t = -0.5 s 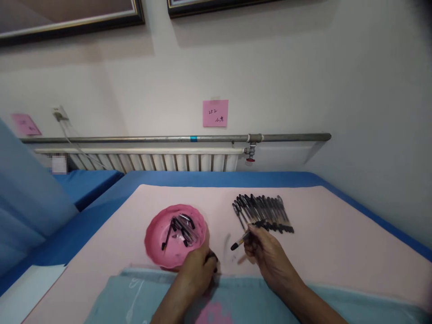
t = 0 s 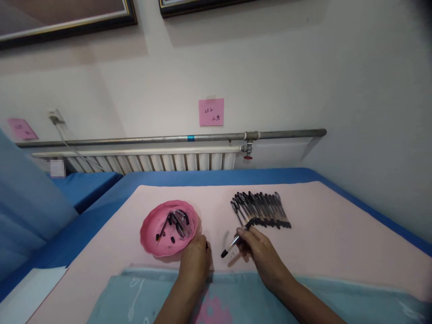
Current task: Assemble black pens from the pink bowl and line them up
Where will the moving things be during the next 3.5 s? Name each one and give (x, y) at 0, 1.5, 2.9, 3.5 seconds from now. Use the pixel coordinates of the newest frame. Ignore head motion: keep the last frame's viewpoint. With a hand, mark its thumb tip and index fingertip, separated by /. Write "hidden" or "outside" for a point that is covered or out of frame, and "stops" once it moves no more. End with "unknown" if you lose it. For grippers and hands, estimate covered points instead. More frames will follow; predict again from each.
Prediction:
black pen with clear barrel: (236, 239) (221, 248) (217, 245) (217, 242)
left hand: (206, 249)/(209, 251) (206, 237)/(206, 235) (205, 230)/(205, 231) (201, 227)/(198, 228)
right hand: (237, 227)/(240, 240) (225, 252)/(221, 254) (224, 251)/(223, 252) (227, 247)/(223, 254)

